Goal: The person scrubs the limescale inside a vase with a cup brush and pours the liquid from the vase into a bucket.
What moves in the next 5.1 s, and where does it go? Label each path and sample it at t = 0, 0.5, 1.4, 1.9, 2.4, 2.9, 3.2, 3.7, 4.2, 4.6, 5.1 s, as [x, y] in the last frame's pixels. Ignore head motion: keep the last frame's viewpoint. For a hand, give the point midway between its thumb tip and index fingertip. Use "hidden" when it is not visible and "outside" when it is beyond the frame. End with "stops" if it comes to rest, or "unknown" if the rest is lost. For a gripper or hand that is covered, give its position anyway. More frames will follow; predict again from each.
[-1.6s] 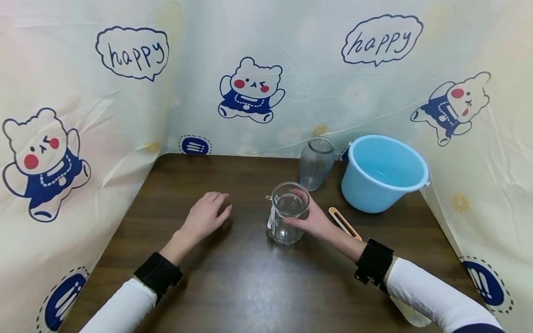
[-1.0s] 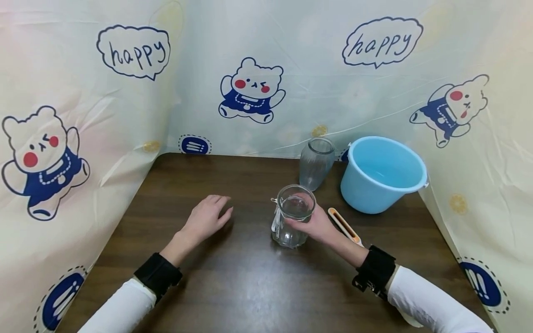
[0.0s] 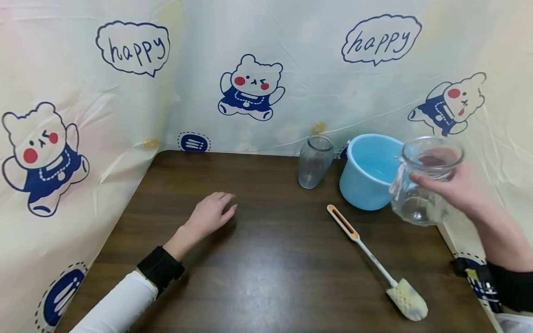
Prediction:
clear glass vase with white ribbon: [426, 183] [455, 148] [439, 137] [427, 142] [422, 144] [425, 143] [417, 143] [381, 156] [325, 174] [285, 177] [265, 164]
left hand: [227, 203] [225, 202] [223, 206] [224, 206] [225, 205] [228, 204] [228, 204] [229, 203] [227, 208] [226, 212] [222, 214]
right hand: [407, 164] [438, 125] [404, 140] [389, 149] [386, 153] [392, 147] [395, 145] [372, 148] [313, 170] [276, 167] [256, 153]

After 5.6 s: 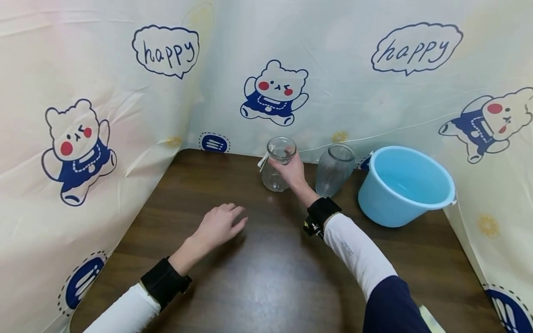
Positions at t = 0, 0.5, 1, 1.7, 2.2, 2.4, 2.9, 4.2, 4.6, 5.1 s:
gray ribbed glass vase: [334, 170] [334, 170] [334, 170] [334, 170] [334, 170] [334, 170] [334, 170] [339, 170] [330, 175] [312, 194]
left hand: [237, 215] [238, 216] [242, 213] [246, 207] [252, 204] [269, 199] [315, 168] [334, 156] [324, 161] [308, 180]
right hand: [270, 153] [270, 154] [286, 169] [315, 200] [324, 208] [325, 209] [337, 210] [347, 231] [346, 232] [341, 226]

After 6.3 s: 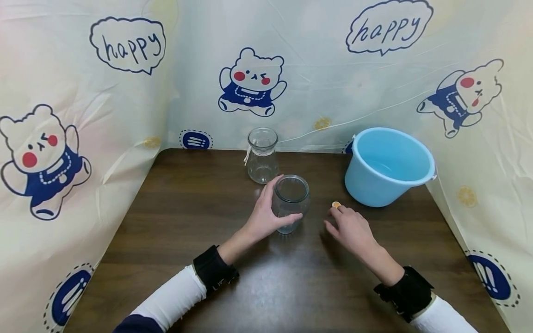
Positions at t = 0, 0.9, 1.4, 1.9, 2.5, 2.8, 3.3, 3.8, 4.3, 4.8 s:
cup brush with orange and white handle: [380, 260] [380, 260] [380, 260] [380, 260] [375, 256] [367, 244] [351, 217] [348, 162] [367, 145] [327, 157]
left hand: [284, 195] [240, 191] [229, 196] [228, 197] [229, 199] [231, 201] [232, 203] stops
right hand: [320, 221] [326, 214] [343, 212] [348, 219] [343, 231] [334, 219] [328, 196] [337, 158] [366, 137] [326, 148]

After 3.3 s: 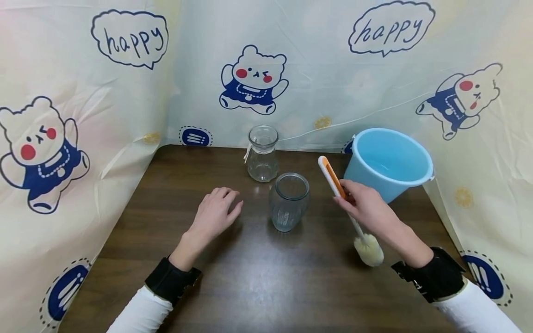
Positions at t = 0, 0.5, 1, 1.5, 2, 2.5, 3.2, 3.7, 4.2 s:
cup brush with orange and white handle: [351, 216] [351, 161] [373, 144] [332, 155] [306, 171] [304, 178] [305, 180] [305, 182] [305, 184]
right hand: [328, 195] [340, 157] [370, 136] [330, 146] [299, 157] [295, 170] [297, 173] [300, 175] [318, 176]

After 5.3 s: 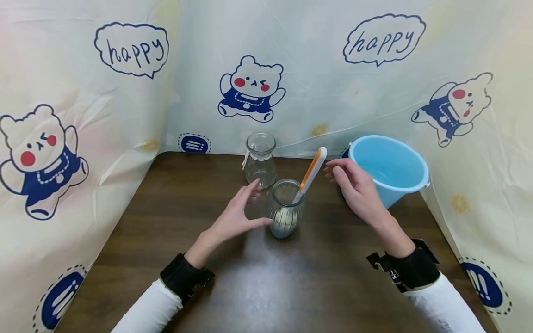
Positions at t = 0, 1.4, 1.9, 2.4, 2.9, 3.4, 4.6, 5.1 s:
cup brush with orange and white handle: [301, 191] [298, 195] [291, 186] [289, 189] [289, 189] [290, 190] [291, 172] [291, 175]
left hand: [257, 200] [282, 196] stops
right hand: [323, 168] [287, 173] [275, 166] [275, 165] [282, 170] [279, 178] [289, 144] [291, 148]

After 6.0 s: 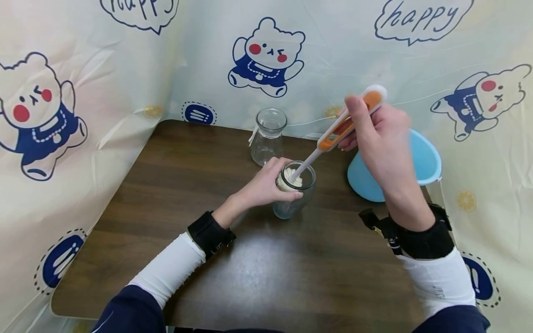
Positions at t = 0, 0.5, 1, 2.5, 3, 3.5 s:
right hand: [330, 112] [315, 125] [322, 119] [325, 118] [329, 105] [326, 109]

